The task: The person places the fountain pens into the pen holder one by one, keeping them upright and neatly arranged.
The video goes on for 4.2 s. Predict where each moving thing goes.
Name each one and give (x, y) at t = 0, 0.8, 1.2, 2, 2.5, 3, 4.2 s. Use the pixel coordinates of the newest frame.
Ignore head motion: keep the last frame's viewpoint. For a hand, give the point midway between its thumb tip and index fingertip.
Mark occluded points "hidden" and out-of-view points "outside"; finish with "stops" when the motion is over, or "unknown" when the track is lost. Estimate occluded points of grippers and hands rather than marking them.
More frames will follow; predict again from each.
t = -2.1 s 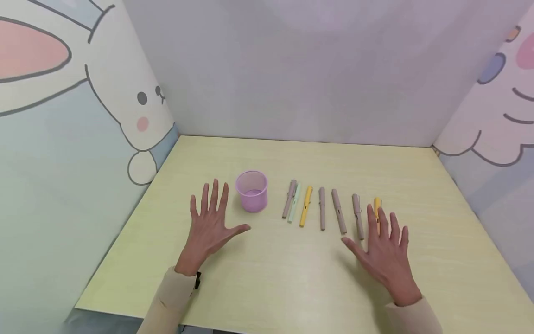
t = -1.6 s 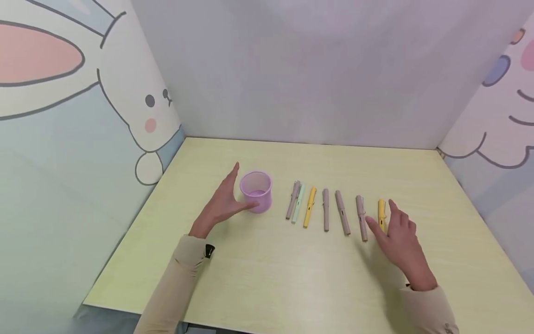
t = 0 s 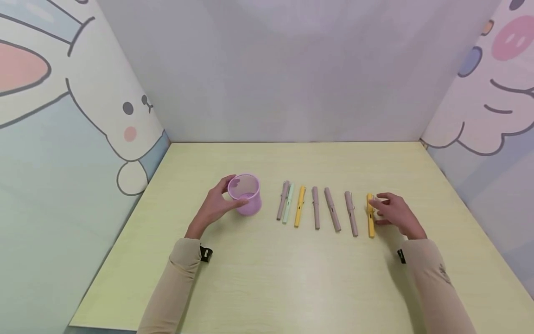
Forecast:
yellow fountain pen: (370, 215) (373, 215) (373, 217) (367, 211) (356, 207) (346, 202) (324, 194)
right hand: (377, 200) (376, 204) (378, 202) (374, 193) (362, 189) (353, 185) (330, 178)

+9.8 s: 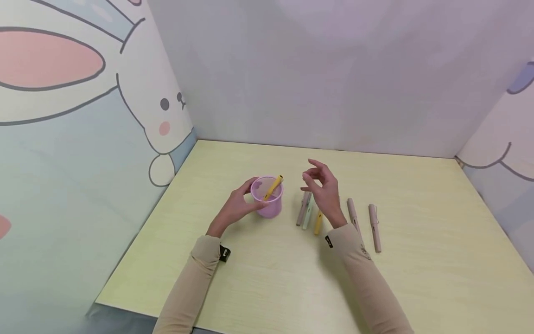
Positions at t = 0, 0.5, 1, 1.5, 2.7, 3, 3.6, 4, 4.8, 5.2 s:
right hand: (307, 168) (329, 168) (355, 171) (369, 174) (393, 188) (393, 192) (389, 201) (387, 204) (381, 206) (380, 207)

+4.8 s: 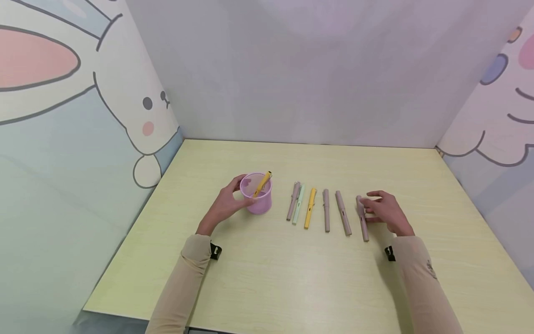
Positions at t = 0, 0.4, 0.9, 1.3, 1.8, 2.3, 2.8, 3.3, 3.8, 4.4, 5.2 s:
grayish-mauve fountain pen: (362, 218) (362, 218) (361, 218) (359, 218) (361, 218) (362, 218) (360, 214) (359, 207) (356, 200) (349, 193) (334, 187)
right hand: (367, 198) (365, 199) (363, 203) (363, 205) (366, 204) (368, 202) (366, 197) (366, 190) (365, 183) (358, 178) (343, 172)

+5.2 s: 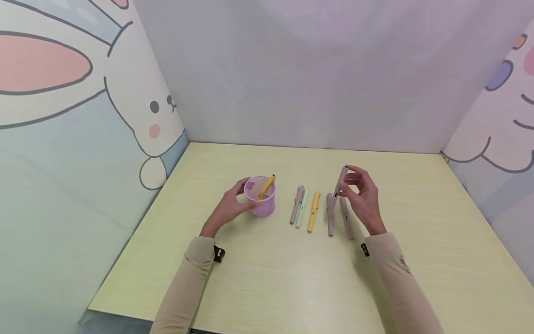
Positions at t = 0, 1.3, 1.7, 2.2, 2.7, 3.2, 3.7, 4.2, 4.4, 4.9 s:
grayish-mauve fountain pen: (337, 190) (300, 185) (294, 182) (288, 178) (284, 175) (279, 172) (272, 177) (264, 187) stops
right hand: (346, 176) (308, 170) (302, 168) (295, 165) (291, 162) (288, 160) (280, 167) (284, 168) (290, 167) (308, 168)

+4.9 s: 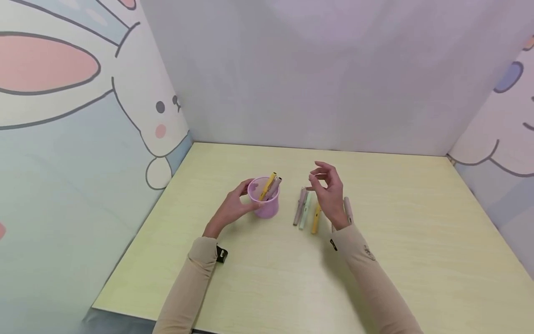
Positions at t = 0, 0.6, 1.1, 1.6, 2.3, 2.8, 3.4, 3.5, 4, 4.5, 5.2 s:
right hand: (314, 170) (333, 172) (350, 173) (359, 175) (361, 185) (362, 192) (361, 195) (361, 196) (357, 198) (354, 199) (350, 204)

